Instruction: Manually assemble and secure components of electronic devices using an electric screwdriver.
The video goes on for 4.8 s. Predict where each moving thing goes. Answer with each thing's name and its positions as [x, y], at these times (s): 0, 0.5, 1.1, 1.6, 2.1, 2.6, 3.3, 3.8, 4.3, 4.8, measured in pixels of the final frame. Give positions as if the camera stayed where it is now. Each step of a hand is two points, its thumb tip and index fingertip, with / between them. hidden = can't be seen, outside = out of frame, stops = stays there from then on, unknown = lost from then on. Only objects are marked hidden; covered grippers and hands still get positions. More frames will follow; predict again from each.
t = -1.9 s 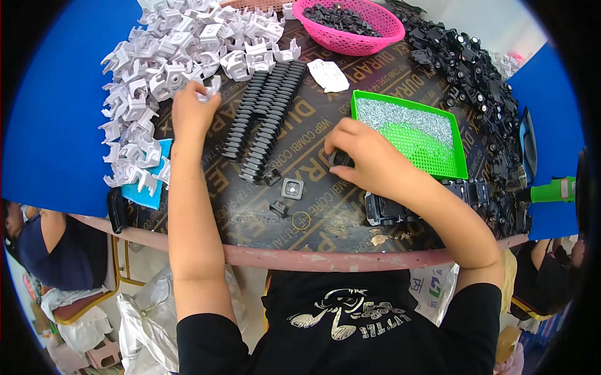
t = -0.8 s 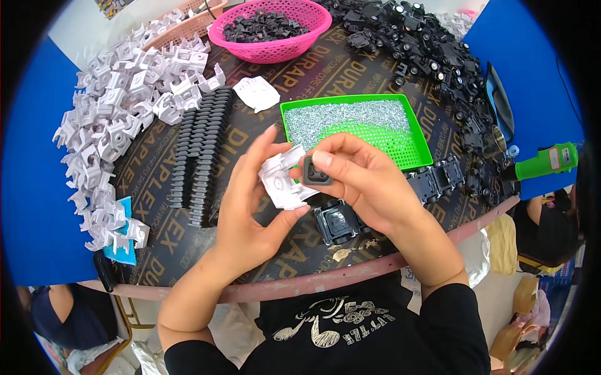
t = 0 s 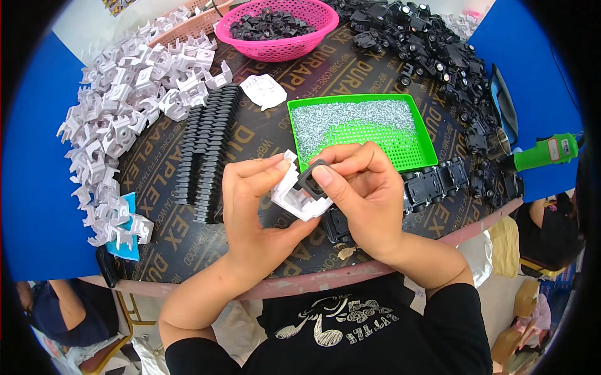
white plastic toy cab shell: [297, 193] [237, 138] [214, 130] [274, 173] [289, 181] [278, 173] [303, 185] [288, 178] [292, 181] [304, 187]
black square window insert: [315, 180] [223, 139] [202, 134] [268, 181] [276, 185] [264, 176] [290, 190] [288, 182] [293, 185] [300, 189]
small black plastic insert: [237, 243] [237, 243] [265, 198] [300, 147] [303, 168] [297, 163] [320, 178] hidden hidden hidden
black wheeled toy chassis: hidden hidden hidden hidden hidden [473, 118] [401, 136] [321, 160] [322, 169] [324, 175]
left hand: [308, 206]/[284, 164] [259, 155]/[217, 116] [225, 156]/[201, 112] [302, 200]/[257, 148] [302, 210]/[259, 160] [298, 206]/[259, 149] [316, 214]/[288, 159] [305, 199]/[283, 153] [306, 200]/[287, 156] [325, 212]/[281, 139]
right hand: [320, 181]/[338, 172] [303, 201]/[294, 165] [263, 214]/[266, 203] [307, 144]/[322, 146] [299, 167]/[304, 162] [447, 129]/[467, 119] [397, 136]/[414, 121] [315, 155]/[316, 150] [316, 163]/[311, 161] [310, 173]/[303, 165]

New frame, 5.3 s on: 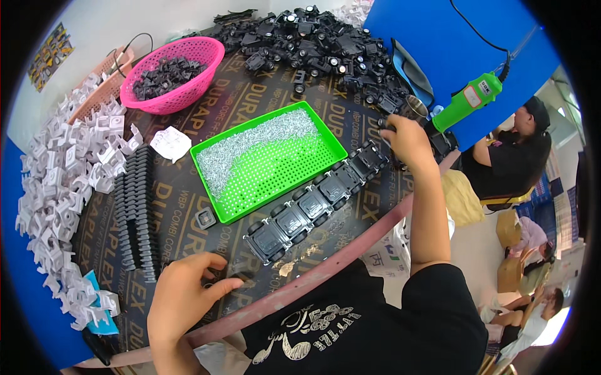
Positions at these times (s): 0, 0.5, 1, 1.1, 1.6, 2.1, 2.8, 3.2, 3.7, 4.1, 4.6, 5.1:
black wheeled toy chassis: [387, 137] [371, 153] stops
white plastic toy cab shell: [108, 303] [108, 303] [108, 303] [108, 303] [104, 304] [122, 257] [218, 198] [210, 217] [207, 220] [203, 219] [149, 194] [89, 201]
black square window insert: [205, 218] [205, 218] [213, 205] [216, 202] [230, 183] [227, 191] [224, 173] [220, 201] [221, 192] [216, 203] [141, 192] hidden
row of assembled toy cars: [319, 202] [296, 219] [303, 219] stops
left hand: [236, 284]/[221, 260] [237, 284]/[229, 241] [84, 249]/[73, 241] [96, 242]/[81, 234] [118, 307]/[94, 296] [158, 266]/[133, 242] [244, 226]/[198, 168] [239, 223]/[196, 188] [240, 222]/[190, 198] [236, 220]/[190, 197] [169, 197]/[132, 173] [82, 195]/[93, 177]
right hand: [383, 131]/[388, 125] [370, 143]/[378, 131] [209, 224]/[199, 216] [208, 219]/[202, 213] [230, 184]/[222, 165] [226, 196]/[218, 170] [223, 173]/[223, 155] [218, 201]/[222, 186] [220, 196]/[240, 194] [217, 204]/[240, 205] [207, 221]/[210, 191] [177, 273]/[168, 262]

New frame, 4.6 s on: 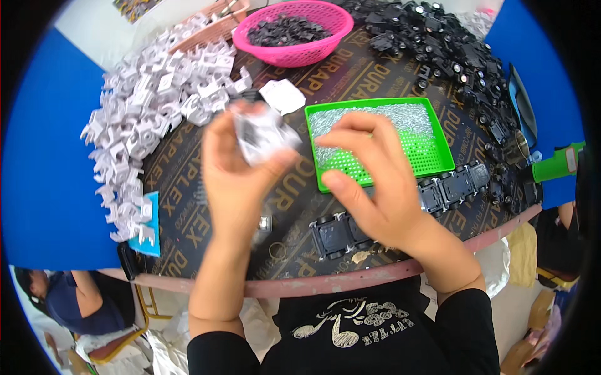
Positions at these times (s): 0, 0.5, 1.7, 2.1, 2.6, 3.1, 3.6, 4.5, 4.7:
white plastic toy cab shell: [265, 136] [197, 115] [316, 184] [315, 187] [303, 186] [323, 170] [319, 166] [327, 190] [327, 189]
black square window insert: [249, 131] hidden [308, 189] [305, 193] [291, 189] [307, 173] [310, 167] [325, 187] [325, 186]
small black plastic insert: hidden [238, 214] [333, 171] [335, 168] [318, 175] [336, 168] [327, 156] hidden hidden
black wheeled toy chassis: hidden hidden hidden hidden hidden [421, 66] [351, 145] [350, 178] [353, 178]
left hand: [280, 146]/[242, 110] [177, 116]/[192, 103] [332, 196]/[323, 146] [333, 199]/[322, 148] [335, 207]/[305, 145] [348, 195]/[317, 144] [337, 185]/[313, 134] [356, 214]/[328, 141] [360, 220]/[332, 144]
right hand: [316, 184]/[331, 155] [250, 222]/[246, 208] [339, 169]/[351, 166] [343, 169]/[356, 165] [325, 154]/[326, 135] [415, 73]/[414, 69] [352, 142]/[339, 142] [350, 168]/[352, 158] [352, 166]/[346, 162]

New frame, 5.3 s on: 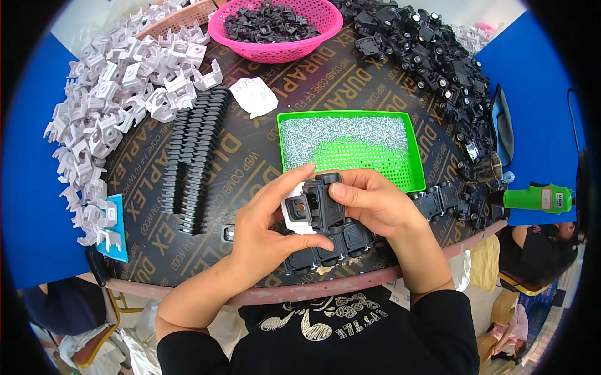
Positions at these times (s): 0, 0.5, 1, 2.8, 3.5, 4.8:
white plastic toy cab shell: [298, 210] [290, 209] [298, 208] [319, 220] hidden hidden
black wheeled toy chassis: [327, 202] [318, 203] [333, 202] [356, 230] [456, 187] [421, 211]
row of assembled toy cars: [360, 235] [360, 235] [360, 235] [360, 235] [360, 235] [324, 233]
left hand: [328, 247]/[310, 168] [324, 248]/[304, 167] [331, 243]/[303, 162] [364, 225]/[325, 232] [269, 257]/[225, 205] [359, 249]/[372, 199]
right hand: [332, 184]/[314, 188] [311, 199]/[323, 184] [334, 177]/[309, 177] [344, 259]/[363, 220] [452, 193]/[461, 193] [549, 218]/[558, 212]

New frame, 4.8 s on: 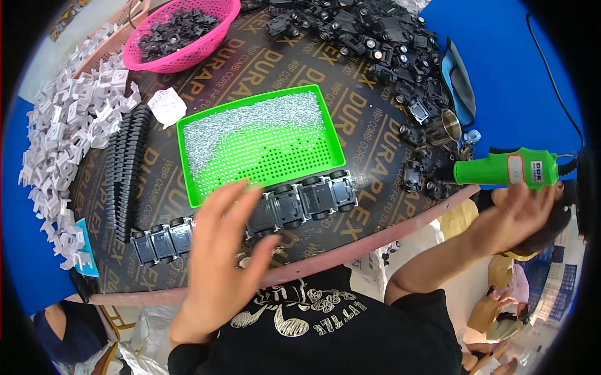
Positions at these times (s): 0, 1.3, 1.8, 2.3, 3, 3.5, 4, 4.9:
green electric screwdriver: [504, 170] [398, 116] [410, 119] [444, 177] [451, 137] [396, 105] [446, 190] [425, 161]
left hand: [262, 241]/[252, 189] [329, 226]/[319, 179] [331, 221]/[322, 178] [336, 217]/[328, 176] [335, 224]/[327, 182] [333, 226]/[321, 182] stops
right hand: [524, 181]/[537, 172] [339, 122]/[357, 90] [372, 121]/[380, 85] [417, 182]/[432, 146] [445, 141]/[438, 99] [347, 107]/[360, 81] [434, 215]/[445, 155] [398, 161]/[401, 132]

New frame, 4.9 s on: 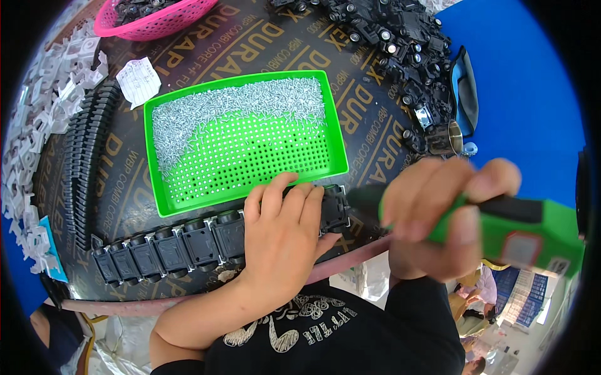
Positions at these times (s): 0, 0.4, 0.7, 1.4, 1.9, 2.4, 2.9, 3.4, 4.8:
green electric screwdriver: [488, 228] [445, 128] [450, 128] [456, 269] [484, 250] [442, 119] [484, 265] [435, 289] [497, 215]
left hand: [324, 237]/[317, 192] [327, 239]/[319, 187] [327, 237]/[319, 186] [319, 234]/[318, 187] [322, 236]/[321, 189] [321, 237]/[319, 188] [318, 237]/[320, 189] [317, 230]/[317, 186] [335, 259]/[343, 220]
right hand: [452, 212]/[461, 177] [368, 101]/[386, 76] [379, 104]/[398, 78] [384, 281]/[413, 250] [435, 232]/[464, 192] [344, 100]/[366, 82] [481, 273]/[503, 219] [360, 294]/[379, 273] [485, 173]/[487, 153]

